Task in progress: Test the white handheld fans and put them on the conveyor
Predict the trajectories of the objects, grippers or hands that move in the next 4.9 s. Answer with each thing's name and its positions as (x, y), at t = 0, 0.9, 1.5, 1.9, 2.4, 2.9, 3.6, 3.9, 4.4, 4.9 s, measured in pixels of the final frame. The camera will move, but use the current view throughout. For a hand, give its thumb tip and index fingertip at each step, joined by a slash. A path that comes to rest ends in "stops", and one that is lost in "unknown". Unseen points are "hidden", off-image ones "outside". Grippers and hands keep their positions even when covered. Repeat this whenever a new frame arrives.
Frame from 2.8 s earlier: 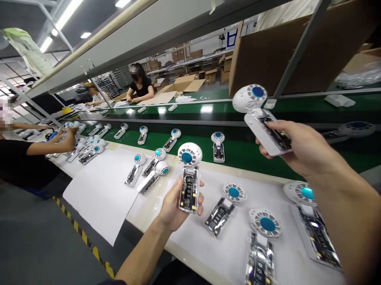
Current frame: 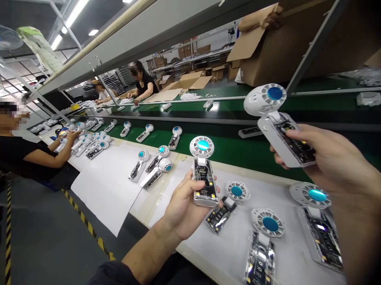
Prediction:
white handheld fan: (204, 172) (200, 172) (194, 179) (191, 187) (183, 184) stops
white handheld fan: hidden hidden hidden hidden hidden hidden hidden (300, 53) (304, 53) (308, 51)
white handheld fan: (253, 131) (253, 131) (253, 131) (253, 131) (217, 119) (228, 105) (242, 98) (240, 95) (243, 85) (252, 68)
left hand: (207, 183)/(204, 173) (208, 188)/(200, 172) (197, 192)/(192, 173) (188, 192)/(187, 185) (220, 120)/(216, 119) (218, 118)/(221, 118) (245, 132)/(226, 109) (244, 131)/(225, 109) (242, 136)/(225, 110) (240, 132)/(227, 111)

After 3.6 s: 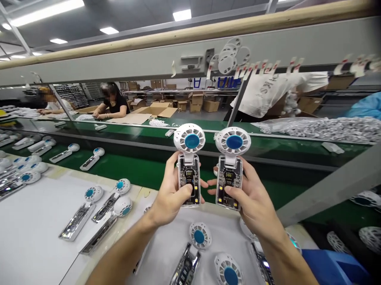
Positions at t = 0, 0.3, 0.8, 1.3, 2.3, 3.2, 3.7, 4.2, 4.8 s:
white handheld fan: hidden (223, 168) (225, 171) (228, 171) hidden (236, 181) (222, 191) (222, 191) hidden
white handheld fan: (189, 165) (186, 165) (185, 165) (188, 166) hidden (199, 173) (185, 176) stops
white handheld fan: hidden (209, 170) (209, 170) (209, 170) (209, 170) (209, 170) (168, 174) (173, 174) hidden
white handheld fan: hidden hidden hidden hidden (295, 191) (295, 191) (278, 181) (237, 173) (235, 173)

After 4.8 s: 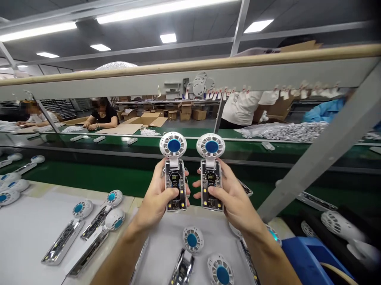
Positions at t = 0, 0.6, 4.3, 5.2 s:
white handheld fan: (174, 172) (174, 167) (128, 178) (128, 178)
white handheld fan: (211, 172) (207, 169) (141, 179) (141, 179)
white handheld fan: hidden hidden (210, 186) (201, 169)
left hand: (180, 186)/(171, 158) (186, 185)/(175, 158) (167, 166)/(166, 167) (171, 187)/(161, 157)
right hand: (206, 182)/(211, 158) (208, 184)/(213, 158) (204, 185)/(207, 186) (198, 185)/(203, 155)

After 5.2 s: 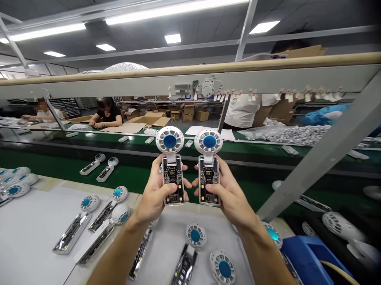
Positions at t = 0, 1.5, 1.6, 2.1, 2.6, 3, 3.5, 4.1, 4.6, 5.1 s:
white handheld fan: (172, 165) (172, 164) (172, 165) (170, 167) (169, 169) (132, 181) stops
white handheld fan: (209, 167) (207, 167) (207, 168) (204, 169) (203, 170) (189, 184) stops
white handheld fan: (104, 234) (104, 234) (104, 234) (104, 234) (106, 231) (107, 230) (108, 228) (155, 169) (175, 166) (178, 165)
white handheld fan: hidden (240, 188) (240, 188) (240, 188) (240, 188) (233, 183) (225, 177) (216, 171) (216, 168) (205, 169)

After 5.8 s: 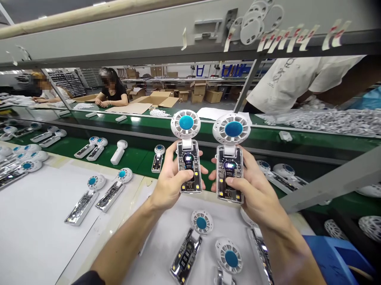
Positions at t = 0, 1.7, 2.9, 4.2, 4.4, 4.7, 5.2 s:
white handheld fan: (188, 152) (143, 145) (67, 147) stops
white handheld fan: (230, 158) (267, 169) (84, 157) stops
white handheld fan: hidden hidden (230, 172) (193, 152) (195, 154) (197, 155) (197, 157)
white handheld fan: hidden hidden (288, 170) (236, 155) (232, 155) (239, 154) (239, 155)
left hand: (196, 170)/(185, 143) (163, 146)/(155, 149) (221, 161)/(216, 162) (198, 168)/(186, 145) (201, 170)/(187, 147) (203, 172)/(188, 147) (202, 174)/(190, 149)
right hand: (223, 174)/(228, 146) (223, 156)/(224, 152) (233, 161)/(234, 163) (223, 173)/(230, 145) (222, 174)/(229, 146) (226, 174)/(233, 146) (228, 175)/(231, 146)

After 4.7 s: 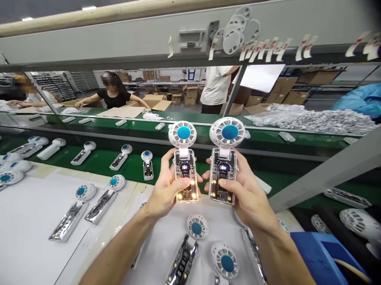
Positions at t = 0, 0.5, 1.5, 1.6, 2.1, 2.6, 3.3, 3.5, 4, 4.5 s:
white handheld fan: (185, 162) (186, 163) (106, 233) (88, 202) (138, 186) (168, 176) (138, 185) stops
white handheld fan: (225, 161) (226, 161) hidden hidden hidden (243, 182) (209, 196) stops
white handheld fan: (262, 185) (262, 185) (262, 185) (262, 185) (262, 185) (262, 185) (168, 192) (163, 212) hidden (186, 163)
white handheld fan: hidden hidden hidden (276, 189) (276, 189) (276, 189) (242, 184) (238, 183) (290, 172) (259, 169)
left hand: (194, 177)/(180, 152) (193, 179)/(181, 153) (152, 184)/(143, 184) (115, 186)/(109, 187) unknown

